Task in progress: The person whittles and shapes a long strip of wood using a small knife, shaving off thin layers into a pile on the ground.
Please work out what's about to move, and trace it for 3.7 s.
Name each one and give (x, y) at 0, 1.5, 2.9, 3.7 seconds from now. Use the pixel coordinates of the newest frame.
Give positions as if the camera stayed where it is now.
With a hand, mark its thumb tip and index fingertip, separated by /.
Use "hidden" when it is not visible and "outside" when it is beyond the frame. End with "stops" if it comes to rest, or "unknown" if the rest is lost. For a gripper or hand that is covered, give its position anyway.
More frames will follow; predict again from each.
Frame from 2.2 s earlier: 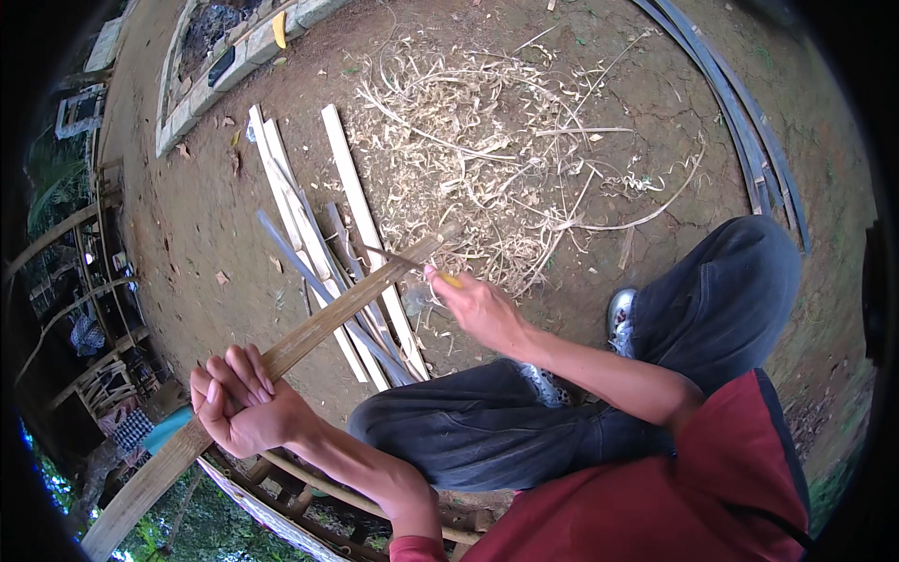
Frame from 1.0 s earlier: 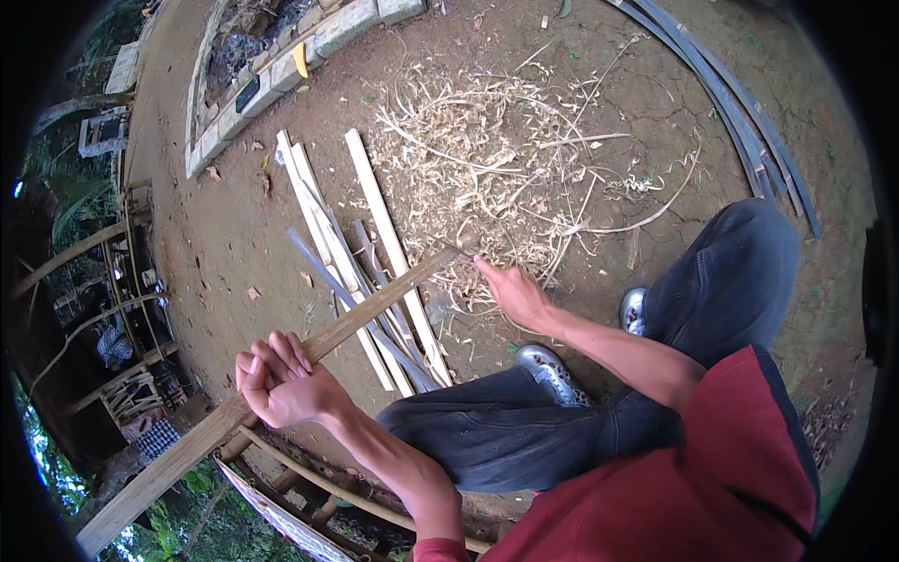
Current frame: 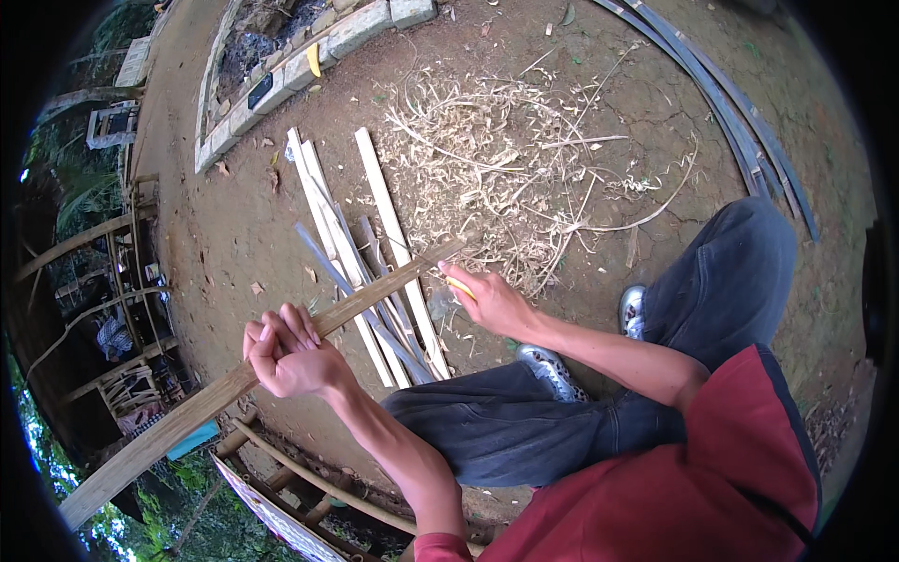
yellow-handled knife: (445, 277) (496, 251) (450, 268) (442, 263)
right hand: (457, 290)/(442, 264) (502, 269)/(494, 252) (465, 279)/(453, 257) (458, 278)/(446, 251)

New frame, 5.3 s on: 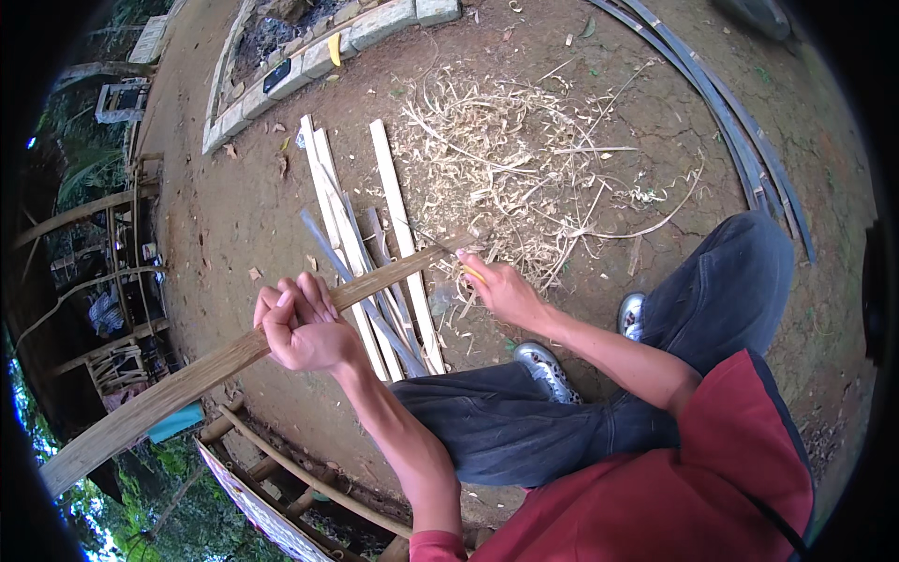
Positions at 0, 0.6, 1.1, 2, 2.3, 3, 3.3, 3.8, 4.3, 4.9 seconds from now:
long brown wooden strip: (346, 295) (346, 297) (346, 296) (346, 295) (341, 301) (326, 297) (298, 310) (278, 352) (279, 370) (323, 390)
yellow-handled knife: (457, 261) (486, 251) (496, 252) (461, 260) (459, 256) (472, 253) (491, 196) (527, 160) (431, 264) (463, 284)
right hand: (480, 276)/(470, 252) (502, 269)/(489, 249) (502, 261)/(494, 250) (488, 272)/(476, 252) (470, 275)/(465, 254) (486, 272)/(483, 254) (498, 218)/(498, 196) (529, 184)/(532, 159) (456, 279)/(437, 248) (480, 306)/(463, 270)

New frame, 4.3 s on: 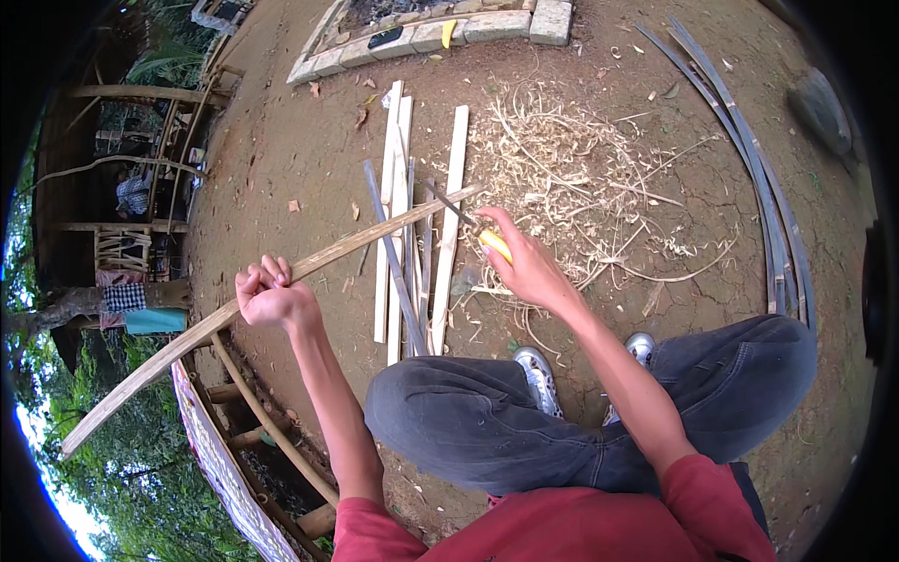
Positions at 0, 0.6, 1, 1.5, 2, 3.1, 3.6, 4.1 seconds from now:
long brown wooden strip: (303, 267) (340, 296) (352, 298) (361, 304) stops
yellow-handled knife: (478, 229) (498, 258) (425, 292) (452, 289) (409, 298) (452, 284) (441, 292) (452, 275)
left hand: (250, 272)/(255, 294) (297, 291)/(299, 314) (312, 296)/(313, 318) (323, 309)/(321, 328) (322, 315)/(318, 333) (319, 309)/(316, 327) (313, 301)/(314, 323) (314, 301)/(315, 324)
right hand: (494, 250)/(488, 217) (506, 284)/(502, 247) (455, 322)/(436, 292) (464, 314)/(452, 282) (442, 328)/(426, 296) (458, 310)/(449, 283) stops

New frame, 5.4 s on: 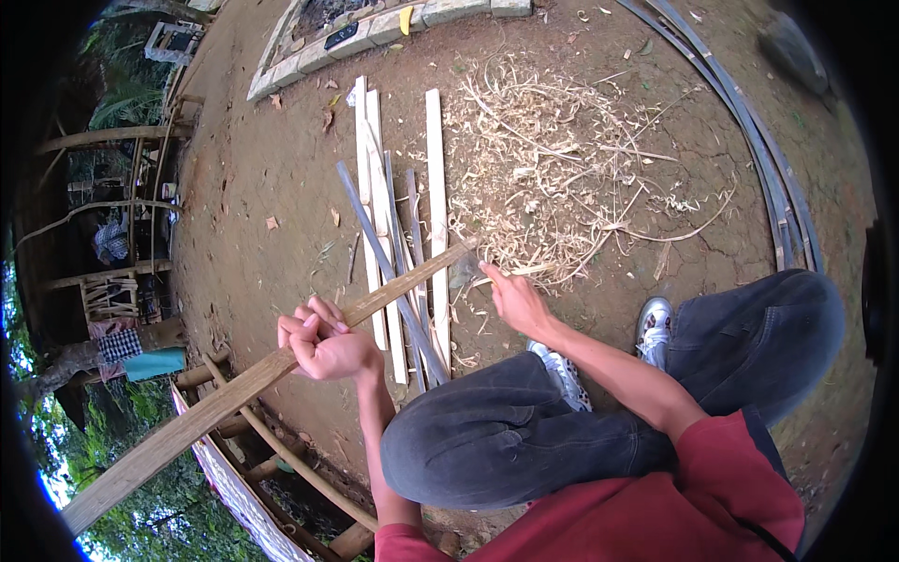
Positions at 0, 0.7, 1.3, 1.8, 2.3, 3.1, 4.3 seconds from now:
long brown wooden strip: (354, 315) (353, 303) (356, 300) (355, 289) (366, 288) (369, 295) (363, 301)
yellow-handled knife: (480, 263) (461, 263) (434, 269) (475, 249) (435, 260) (432, 259) (438, 270)
left hand: (301, 314)/(307, 339) (315, 310)/(313, 332) (319, 312)/(316, 331) (320, 306)/(313, 321) (335, 330)/(324, 329) (337, 328)/(326, 334) (330, 326)/(318, 335)
right hand: (497, 287)/(482, 261) (473, 292)/(458, 266) (460, 293)/(446, 266) (484, 274)/(475, 255) (456, 289)/(440, 255) (465, 293)/(441, 258) (466, 290)/(432, 265)

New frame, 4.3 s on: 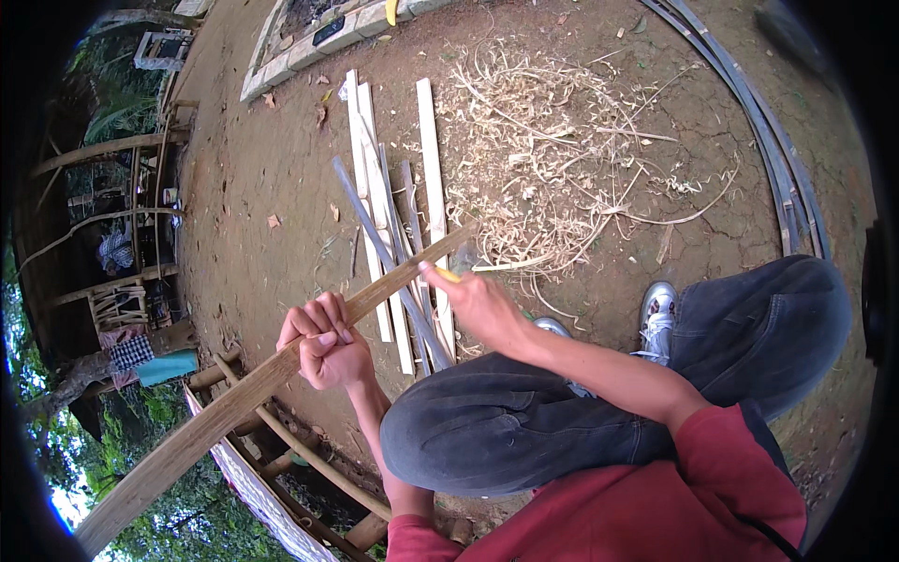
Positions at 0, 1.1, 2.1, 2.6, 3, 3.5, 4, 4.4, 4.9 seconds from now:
yellow-handled knife: (433, 268) (427, 281) (440, 267) (454, 259) (464, 256) (455, 261) (458, 253) (439, 268) (496, 247)
left hand: (324, 334)/(314, 343) (317, 333)/(310, 344) (313, 329)/(307, 341) (319, 328)/(314, 341) (316, 323)/(309, 338) (318, 326)/(312, 341) (311, 322)/(308, 338) (307, 319)/(308, 339) (304, 324)/(305, 341)
right hand: (462, 287)/(427, 264) (444, 298)/(433, 266) (456, 278)/(449, 262) (454, 282)/(468, 277) (472, 270)/(478, 260) (473, 272)/(457, 248) (476, 272)/(465, 255) (464, 288)/(453, 267) (502, 267)/(489, 253)

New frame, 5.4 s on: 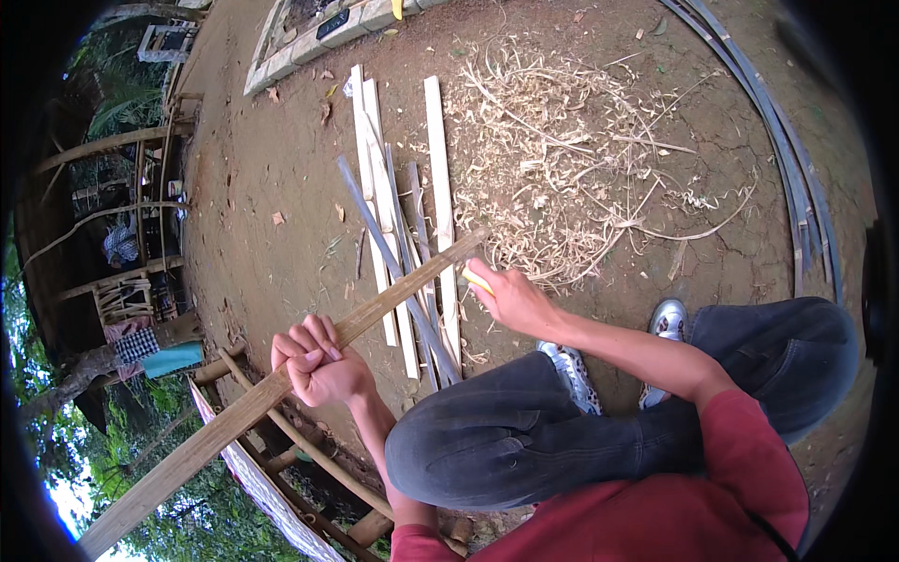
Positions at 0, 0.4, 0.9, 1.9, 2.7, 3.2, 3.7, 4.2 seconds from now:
yellow-handled knife: (465, 273) (451, 290) (473, 274) (462, 278) (471, 273) (459, 289) (472, 272) (454, 283)
right hand: (481, 283)/(474, 269) (469, 304)/(466, 288) (479, 292)/(477, 273) (474, 292)/(469, 275) (478, 290)/(483, 275) (475, 306)/(473, 285) (480, 300)/(477, 280) (473, 296)/(471, 277)

